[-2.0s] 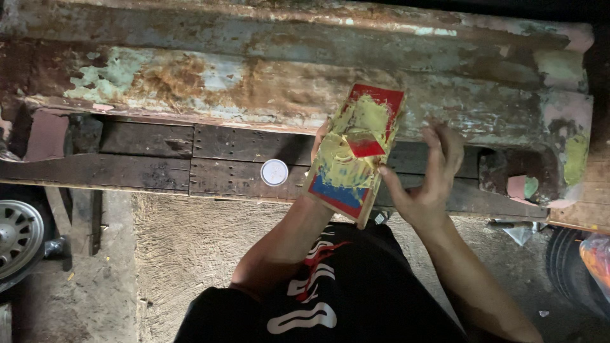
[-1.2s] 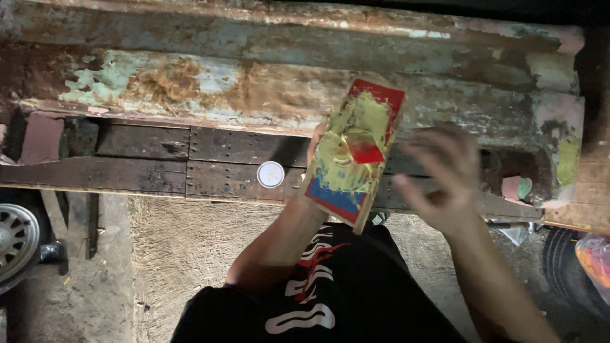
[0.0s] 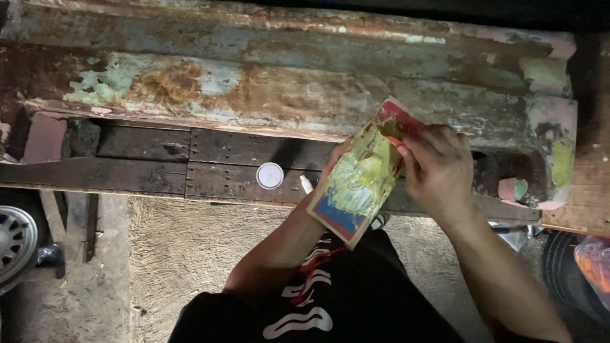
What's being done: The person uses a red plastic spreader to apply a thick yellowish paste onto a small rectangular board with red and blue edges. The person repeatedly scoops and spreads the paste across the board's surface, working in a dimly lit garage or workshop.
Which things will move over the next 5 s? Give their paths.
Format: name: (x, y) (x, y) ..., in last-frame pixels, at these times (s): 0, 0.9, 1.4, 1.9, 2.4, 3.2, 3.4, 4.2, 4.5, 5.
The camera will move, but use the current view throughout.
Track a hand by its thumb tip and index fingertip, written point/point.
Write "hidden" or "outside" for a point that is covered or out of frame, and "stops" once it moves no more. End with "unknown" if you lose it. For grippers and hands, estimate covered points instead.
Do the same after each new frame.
red and blue mixing board with yellow paste: (365, 171) hidden hidden hidden hidden hidden (357, 166) (353, 165) (351, 168) (352, 170)
red plastic spreader: (391, 140) (386, 150) (377, 181) (370, 178) (377, 159) (368, 164) (365, 170) (357, 160) (361, 164) (362, 165)
right hand: (406, 147)/(409, 139) (399, 149)/(401, 140) (392, 184)/(393, 182) (388, 178)/(390, 169) (389, 158)/(392, 147) (384, 164)/(386, 157) (380, 169)/(384, 160) (369, 172)/(368, 171) (374, 171)/(372, 168) (372, 170)/(375, 166)

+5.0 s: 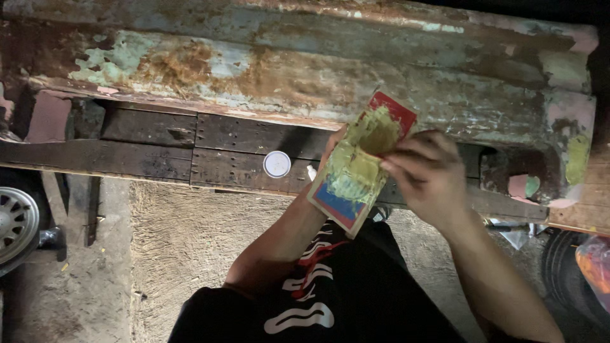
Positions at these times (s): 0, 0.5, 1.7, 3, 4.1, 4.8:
red plastic spreader: (374, 157) (376, 156) (359, 166) (390, 130) (386, 148) (402, 124)
left hand: (347, 128)/(379, 132) (349, 133)/(380, 138) (340, 130)/(371, 126) (345, 131)/(372, 132) (339, 125)/(368, 121) (344, 132)/(373, 129)
right hand: (384, 163)/(387, 159) (385, 154)/(393, 143) (365, 179)/(371, 174) (402, 136)/(408, 132) (402, 156)/(410, 148) (416, 125)/(419, 113)

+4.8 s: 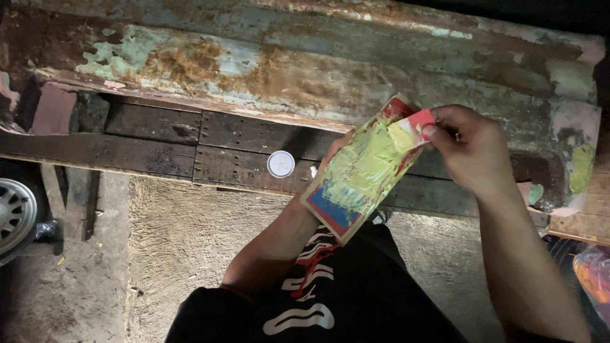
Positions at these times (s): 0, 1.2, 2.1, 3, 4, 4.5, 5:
red and blue mixing board with yellow paste: (363, 169) (362, 168) (365, 166) (371, 159) (367, 169) stops
red plastic spreader: (412, 131) (403, 135) (368, 164) (391, 150) (402, 155) (408, 147) (396, 156)
right hand: (427, 132)/(429, 120) (421, 130)/(417, 117) (384, 163)/(379, 149) (416, 157)/(416, 153) (422, 163)/(417, 157) (431, 151)/(433, 141) (413, 160)/(421, 143)

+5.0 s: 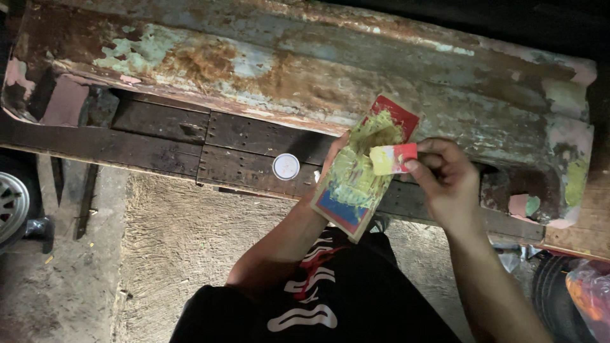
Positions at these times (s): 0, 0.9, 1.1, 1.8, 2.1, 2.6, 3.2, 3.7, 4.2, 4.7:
red and blue mixing board with yellow paste: (365, 168) (370, 176) (369, 178) (376, 183) (377, 175) (387, 159) (388, 153) (397, 149) (400, 143) (403, 130)
red plastic spreader: (394, 159) (398, 163) (401, 163) (407, 162) (410, 157) (420, 145) (406, 155) (407, 151) (419, 144) (429, 132)
left hand: (350, 133)/(381, 131) (340, 135)/(394, 145) (346, 141)/(396, 148) (340, 158)/(387, 164) (330, 157)/(384, 157) (345, 175)/(360, 145) (349, 197)/(365, 158) (365, 199)/(378, 164) (376, 190)/(384, 152) (384, 176)/(389, 141)
right hand: (410, 164)/(417, 148) (411, 171)/(422, 156) (413, 167)/(418, 155) (419, 166)/(423, 155) (419, 162)/(423, 152) (428, 150)/(436, 140) (420, 163)/(428, 156) (416, 160)/(419, 149) (429, 146)/(434, 133) (443, 135)/(452, 124)

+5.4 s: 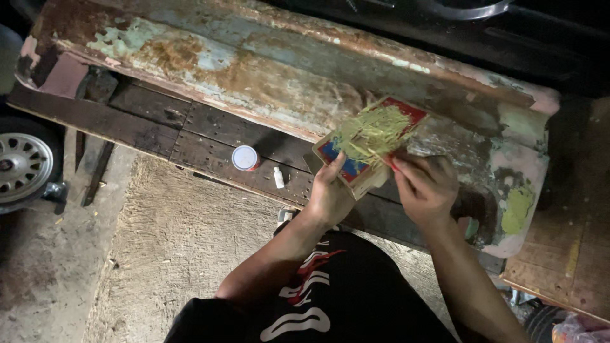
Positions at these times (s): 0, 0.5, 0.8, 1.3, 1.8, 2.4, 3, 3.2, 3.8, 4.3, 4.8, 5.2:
red and blue mixing board with yellow paste: (370, 141) (362, 138) (368, 139) (367, 141) (378, 127) (382, 135) (381, 125) (383, 126) (376, 121) (385, 123) stops
red plastic spreader: (383, 158) (370, 162) (374, 167) (379, 164) (378, 167) (378, 172) (388, 162) (387, 164) (447, 167) (430, 159) (434, 155) (421, 152)
left hand: (341, 152)/(361, 143) (332, 167)/(355, 144) (329, 163)/(356, 146) (321, 159)/(357, 145) (339, 164)/(370, 175) (343, 164)/(350, 168) (351, 156)/(352, 164) (351, 159)/(351, 165) (346, 154)/(346, 163) (351, 161)/(357, 170) stops
right hand: (398, 166)/(398, 161) (393, 174)/(377, 160) (387, 172)/(378, 164) (392, 173)/(382, 169) (387, 176)/(380, 171) (394, 187)/(381, 175) (384, 175)/(388, 170) (387, 179)/(388, 174) (452, 179)/(455, 170) (443, 165)/(435, 156) (448, 158)/(443, 150) (428, 163)/(429, 160)

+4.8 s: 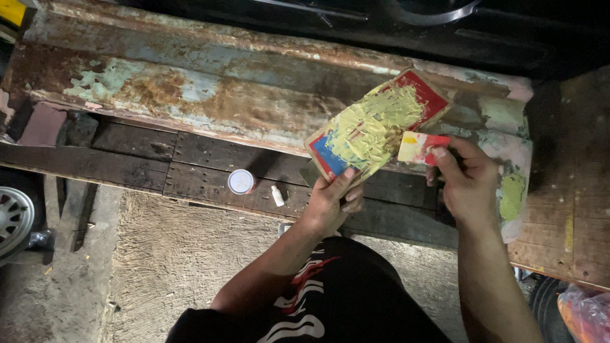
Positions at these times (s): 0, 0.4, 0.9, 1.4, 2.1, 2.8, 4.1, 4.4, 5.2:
red and blue mixing board with yellow paste: (376, 127) (376, 126) (381, 125) (377, 128) (374, 129) (373, 118) (366, 116) (355, 118) (378, 144)
red plastic spreader: (424, 149) (412, 148) (399, 150) (393, 158) (392, 162) (424, 136) (386, 152) (377, 156) (411, 121)
left hand: (352, 168)/(358, 176) (349, 167)/(356, 172) (351, 169)/(354, 178) (347, 170)/(347, 176) (340, 167)/(341, 173) (342, 162)/(344, 169) (338, 157)/(355, 174) (345, 163)/(360, 174) (345, 170)/(356, 185)
right hand: (438, 150)/(432, 143) (420, 157)/(421, 154) (405, 159)/(405, 160) (397, 165)/(402, 170) (401, 169)/(407, 172) (445, 133)/(446, 124) (400, 146)/(403, 135) (393, 148)/(389, 143) (421, 119)/(422, 109)

